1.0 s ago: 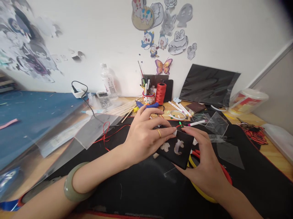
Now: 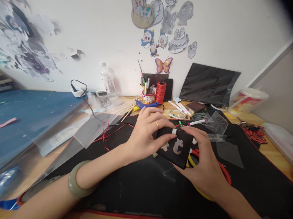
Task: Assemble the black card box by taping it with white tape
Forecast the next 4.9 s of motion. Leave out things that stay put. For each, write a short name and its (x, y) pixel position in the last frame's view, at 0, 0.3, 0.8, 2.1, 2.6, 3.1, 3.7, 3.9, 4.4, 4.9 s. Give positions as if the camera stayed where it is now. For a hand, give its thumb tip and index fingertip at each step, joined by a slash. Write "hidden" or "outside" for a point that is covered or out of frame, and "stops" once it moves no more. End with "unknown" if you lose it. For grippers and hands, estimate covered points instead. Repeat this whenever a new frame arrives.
black card box with stickers: (174, 147) (174, 147) (172, 147) (171, 147) (172, 147) (172, 147) (172, 147) (171, 147) (184, 139) (175, 130)
small piece of white tape: (174, 131) (174, 131) (172, 132) (172, 133) (173, 132) (173, 132) (173, 132) (172, 132) (187, 125) (181, 121)
left hand: (176, 136)/(175, 129) (173, 135)/(174, 128) (169, 130)/(173, 129) (170, 131)/(176, 130) (172, 135)/(176, 130) (172, 135)/(176, 130) (174, 135)/(177, 130) (170, 132)/(176, 129) (172, 132)/(162, 114) (180, 149)/(178, 122)
right hand: (174, 154)/(183, 129) (174, 154)/(183, 130) (174, 155)/(181, 129) (172, 156)/(181, 130) (172, 155)/(181, 130) (172, 155)/(181, 130) (173, 155)/(182, 131) (172, 154)/(180, 130) (177, 147)/(197, 123) (183, 150)/(194, 125)

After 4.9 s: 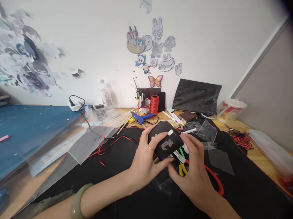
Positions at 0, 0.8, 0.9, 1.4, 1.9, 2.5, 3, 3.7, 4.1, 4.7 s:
black card box with stickers: (166, 141) (164, 141) (164, 141) (169, 148) stops
small piece of white tape: (170, 132) (176, 137) (175, 136) (182, 145) (183, 145) (184, 142) stops
left hand: (172, 158)/(167, 134) (167, 155)/(172, 145) (167, 155)/(172, 145) (166, 163)/(178, 151) (168, 163)/(179, 152) (170, 166)/(181, 153) (172, 167)/(182, 153) (172, 165)/(182, 153) (173, 164)/(183, 153) (173, 166)/(182, 153)
right hand: (174, 159)/(180, 135) (178, 156)/(176, 142) (179, 157)/(177, 143) (185, 150)/(184, 147) (186, 148)/(184, 147) (184, 147)/(184, 149) stops

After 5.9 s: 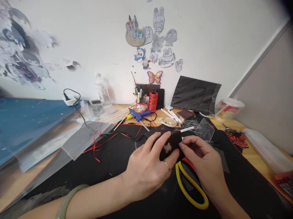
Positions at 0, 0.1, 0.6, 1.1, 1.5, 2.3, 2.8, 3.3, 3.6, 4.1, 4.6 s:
black card box with stickers: (167, 145) (167, 145) (162, 136) (162, 137) (162, 137) (162, 136) (162, 136) (162, 136) (162, 137) (162, 137) (159, 136)
left hand: (170, 161)/(180, 150) (170, 160)/(179, 149) (170, 158)/(177, 148) (169, 160)/(176, 150) (169, 161)/(177, 151) (169, 159)/(177, 150) (170, 160)/(178, 150) (171, 161)/(178, 151) (171, 162)/(177, 152) (170, 160)/(178, 152) (164, 153)/(174, 145)
right hand: (180, 144)/(182, 145) (179, 144)/(182, 144) (181, 145)/(180, 146) (179, 145)/(177, 145) (177, 146)/(177, 147) (180, 146)/(179, 147) (178, 145)/(177, 147) (178, 145)/(177, 147) (178, 146)/(178, 149) (179, 147)/(180, 150) (196, 138)/(194, 139)

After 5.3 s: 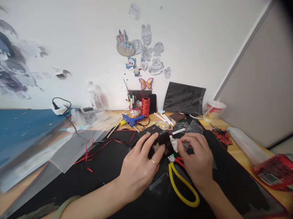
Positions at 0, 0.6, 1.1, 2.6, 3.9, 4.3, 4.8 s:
black card box with stickers: (156, 142) (160, 144) (162, 148) (163, 154) (164, 150) (165, 154) (162, 158)
left hand: (156, 157)/(164, 146) (159, 158)/(165, 142) (154, 163)/(159, 132) (151, 171)/(159, 139) (167, 177)/(153, 141) (164, 183)/(153, 144) (163, 196)/(156, 133)
right hand: (181, 140)/(180, 142) (183, 135)/(177, 126) (173, 149)/(168, 142) (185, 151)/(176, 145) (167, 163)/(171, 130) (171, 165)/(168, 138) (171, 175)/(164, 146)

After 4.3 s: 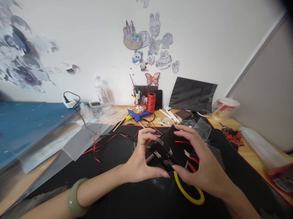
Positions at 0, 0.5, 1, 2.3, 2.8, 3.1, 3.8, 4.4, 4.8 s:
black card box with stickers: (170, 150) (167, 154) (165, 152) (168, 159) (167, 158) (168, 156) (168, 158) (170, 158) (162, 161)
left hand: (169, 178)/(158, 139) (167, 191)/(162, 128) (168, 178)/(161, 129) (168, 192)/(165, 134) (173, 181)/(167, 133) (171, 166)/(168, 131) (161, 161)/(167, 135) (154, 144)/(161, 128) (155, 147)/(162, 135)
right hand: (176, 161)/(174, 134) (176, 172)/(170, 142) (175, 168)/(172, 138) (181, 151)/(178, 154) (182, 147)/(179, 150) (181, 146)/(178, 148) (182, 150)/(179, 151) (183, 144)/(179, 145) (183, 138)/(182, 136)

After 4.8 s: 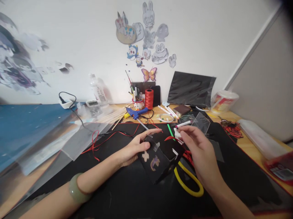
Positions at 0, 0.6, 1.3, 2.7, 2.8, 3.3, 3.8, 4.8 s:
black card box with stickers: (160, 156) (159, 154) (157, 152) (160, 138) (160, 138) (161, 137) (160, 139) (136, 137)
right hand: (181, 133)/(180, 131) (173, 145)/(169, 141) (169, 149)/(167, 144) (166, 154)/(162, 149) (166, 152)/(163, 147) (165, 155)/(178, 121) (162, 155)/(164, 125) (174, 130)/(172, 125)

